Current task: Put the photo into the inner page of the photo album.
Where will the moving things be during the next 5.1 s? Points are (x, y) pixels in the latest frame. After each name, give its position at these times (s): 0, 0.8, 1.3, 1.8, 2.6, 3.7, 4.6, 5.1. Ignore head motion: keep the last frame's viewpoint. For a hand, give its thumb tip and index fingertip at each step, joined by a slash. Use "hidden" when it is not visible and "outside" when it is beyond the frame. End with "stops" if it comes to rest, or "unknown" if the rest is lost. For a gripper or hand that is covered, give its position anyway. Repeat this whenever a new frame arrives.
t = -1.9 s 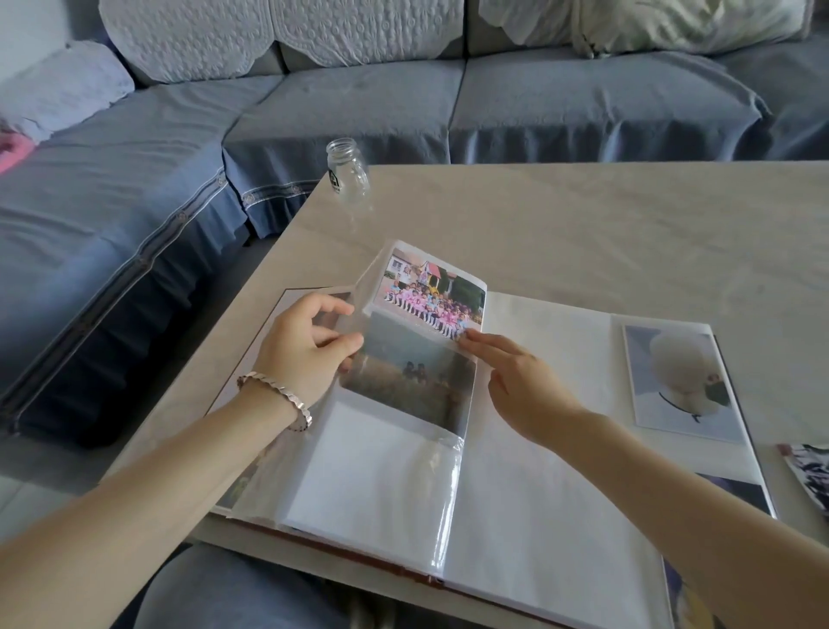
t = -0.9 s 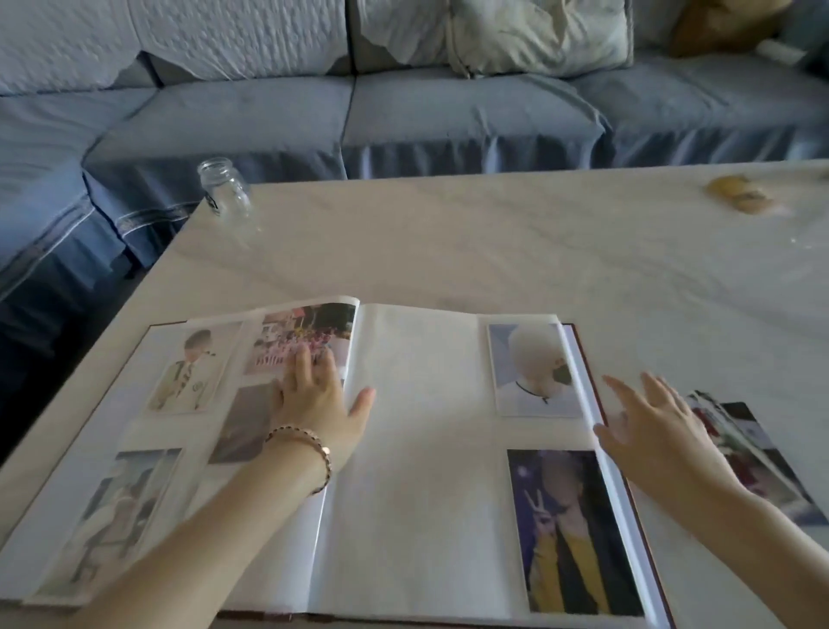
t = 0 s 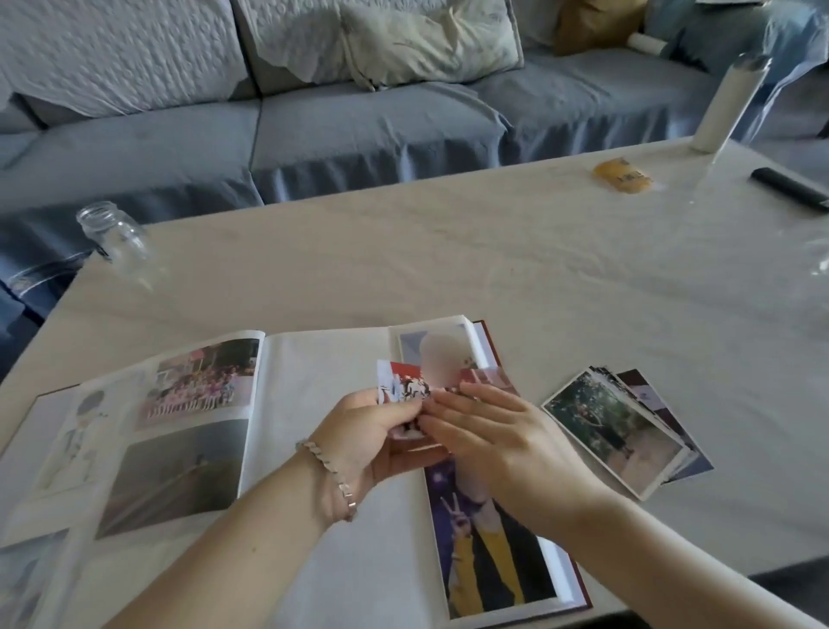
photo album with clear sleeves: (246, 480) (246, 480) (246, 480) (246, 480) (246, 480) (218, 505) (193, 517) (193, 517)
group photo with red backdrop: (427, 389) outside outside outside (77, 626) (95, 627) (134, 610) (134, 610)
left hand: (425, 398)/(442, 400) outside outside outside (65, 614)/(38, 572) (16, 616)/outside (163, 590)/(183, 499) (182, 501)/(194, 475)
right hand: (449, 444)/(418, 420) (125, 565)/(144, 486) (125, 571)/(144, 492) (109, 582)/(150, 495) (138, 561)/(148, 493) (200, 485)/(187, 450) (209, 488)/(188, 454) (351, 442)/(340, 417)

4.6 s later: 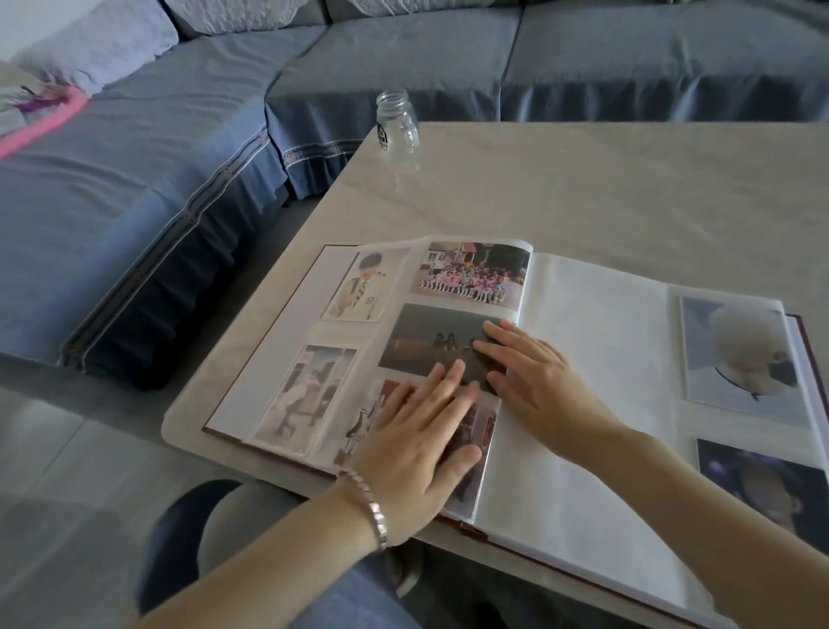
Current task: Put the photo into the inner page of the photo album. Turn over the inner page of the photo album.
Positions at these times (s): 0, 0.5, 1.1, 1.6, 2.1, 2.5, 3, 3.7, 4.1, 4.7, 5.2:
photo album with clear sleeves: (503, 386) (503, 386) (535, 376) (543, 374) (546, 380) (515, 380) (521, 379) (505, 382) stops
photo of person among trees: hidden outside outside outside outside outside outside outside outside (709, 393) (626, 408)
left hand: (478, 436)/(476, 370) (461, 371)/(467, 353) (751, 415)/(721, 395) outside/(744, 386) (759, 380)/(741, 388) (670, 367)/(642, 394) (752, 377)/(718, 378) (641, 404)/(648, 338) (665, 465)/(648, 443) (742, 403)/(760, 442) (599, 365)/(589, 387)
right hand: (484, 370)/(467, 334) (627, 388)/(615, 358) (799, 434)/(787, 437) outside/(803, 436) (771, 408)/(757, 383) (822, 443)/(820, 412) (815, 416)/(777, 397) outside outside (720, 436)/(688, 426) (787, 533)/(748, 420)

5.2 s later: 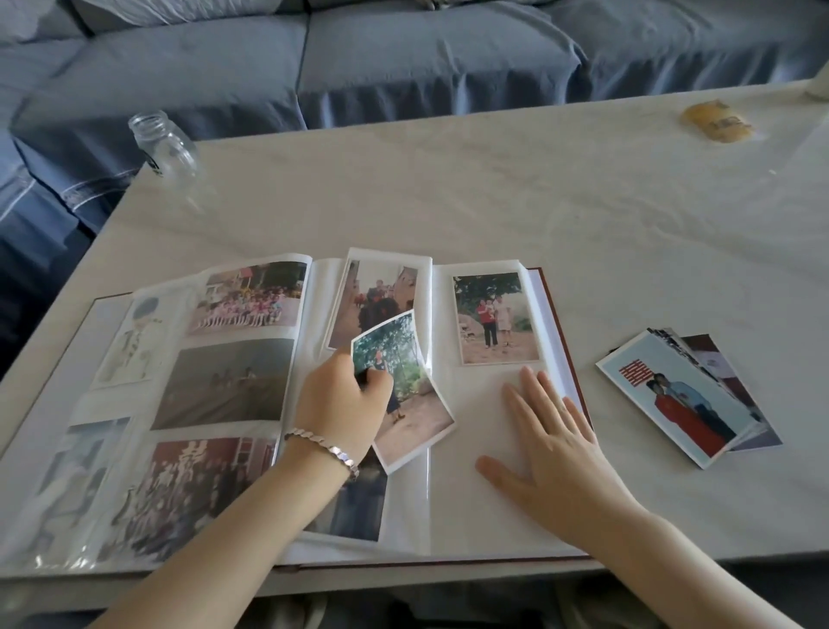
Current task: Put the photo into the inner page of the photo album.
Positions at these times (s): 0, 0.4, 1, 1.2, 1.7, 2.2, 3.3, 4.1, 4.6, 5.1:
photo of person among trees: (402, 392) (426, 380) (411, 390) (429, 412) (412, 438) (394, 438) (397, 440) (404, 439) (436, 447) (435, 462)
left hand: (373, 359)/(360, 385) (403, 382)/(392, 378) (386, 357)/(372, 377) (404, 359)/(382, 388) (393, 392)/(409, 354) (375, 386)/(384, 350) (378, 389)/(379, 360) (385, 389)/(359, 415) (418, 395)/(382, 435) (404, 415)/(373, 442)
right hand: (498, 466)/(502, 369) (498, 463)/(499, 371) (458, 459)/(505, 370) (472, 444)/(498, 370) (490, 463)/(452, 467) (486, 464)/(454, 469) (505, 466)/(488, 477) (501, 489)/(480, 488) (496, 447)/(473, 441) (477, 442)/(467, 442)

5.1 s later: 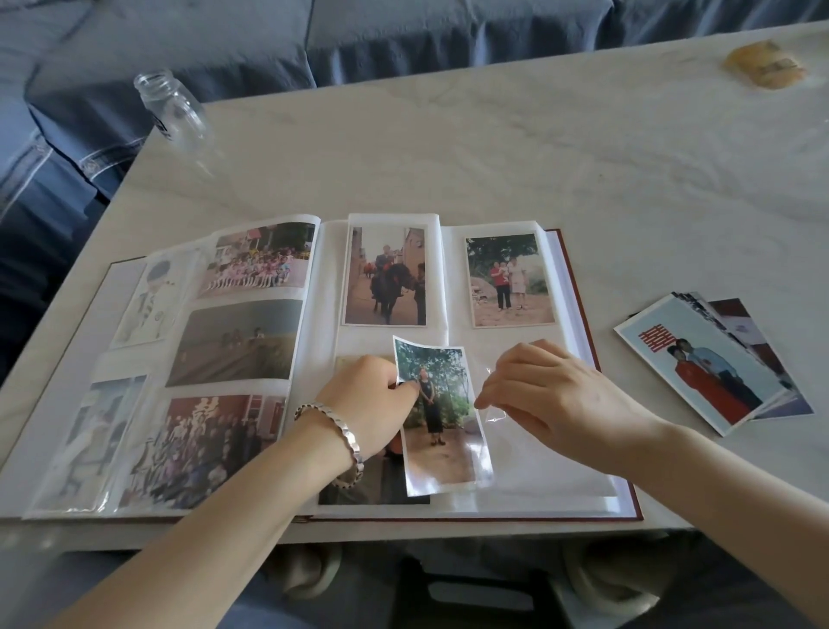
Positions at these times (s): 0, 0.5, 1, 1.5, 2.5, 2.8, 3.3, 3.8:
photo of person among trees: (440, 418) (442, 417) (456, 409) (504, 425) (538, 428) (538, 428) (538, 430) (538, 420)
left hand: (413, 375)/(381, 400) (405, 377)/(396, 401) (438, 375)/(406, 392) (462, 390)/(453, 416) (483, 397)/(486, 421) (507, 402)/(485, 396) (498, 400)/(482, 395) (491, 393)/(480, 377)
right hand: (486, 402)/(475, 402) (493, 404)/(477, 405) (494, 416)/(475, 408) (554, 378)/(564, 331) (563, 373)/(564, 335) (565, 372)/(565, 335) (564, 373)/(566, 334) (587, 344)/(564, 341)

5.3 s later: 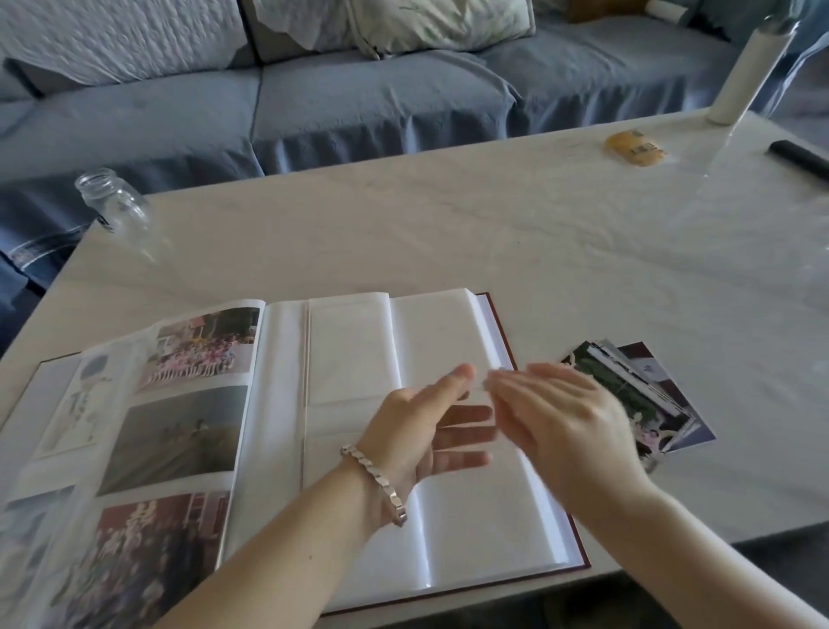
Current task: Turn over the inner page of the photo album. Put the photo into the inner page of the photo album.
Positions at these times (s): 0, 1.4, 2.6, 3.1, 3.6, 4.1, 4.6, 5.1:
photo of couple in red and blue: (544, 379) (427, 307) (415, 329) (404, 350) (364, 350) (342, 354) (344, 355) (349, 352)
left hand: (476, 374)/(483, 399) (362, 365)/(345, 315) (359, 364)/(342, 315) (368, 362)/(332, 324) (364, 366)/(330, 327) (333, 375)/(308, 334) (335, 377)/(309, 338) (332, 384)/(291, 348)
right hand: (494, 392)/(486, 388) (454, 316)/(447, 321) (441, 339)/(433, 341) (427, 355)/(427, 364) (387, 351)/(387, 351) (368, 345)/(369, 358) (373, 355)/(383, 358) (389, 355)/(386, 358)

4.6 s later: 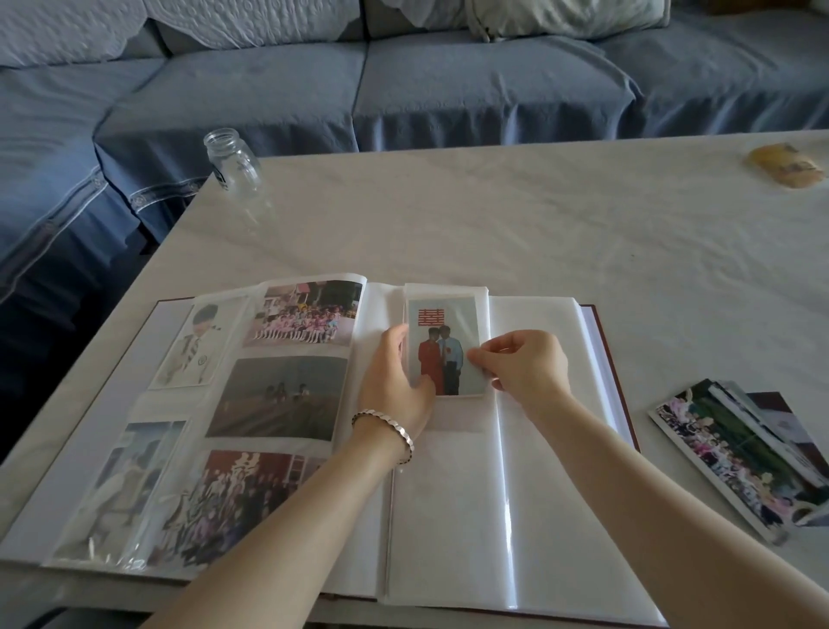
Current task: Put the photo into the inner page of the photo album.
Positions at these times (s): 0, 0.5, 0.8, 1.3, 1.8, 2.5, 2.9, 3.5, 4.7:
group photo with green backdrop: (738, 457) (738, 457) (738, 457) (724, 423) (649, 395) (600, 324) (532, 331) (462, 326) (429, 323)
left hand: (429, 366)/(408, 322) (428, 372)/(390, 329) (442, 375)/(417, 346) (590, 442)/(587, 390) (603, 369)/(596, 403) (455, 366)/(431, 317) (464, 373)/(435, 320) (464, 385)/(436, 321) (450, 401)/(399, 352)
right hand: (471, 350)/(482, 356) (486, 354)/(485, 356) (569, 366)/(556, 361) (676, 434)/(699, 408) (657, 442)/(637, 401) (617, 323)/(619, 336) (564, 330)/(580, 362) (487, 325)/(503, 337) (470, 328)/(481, 333)

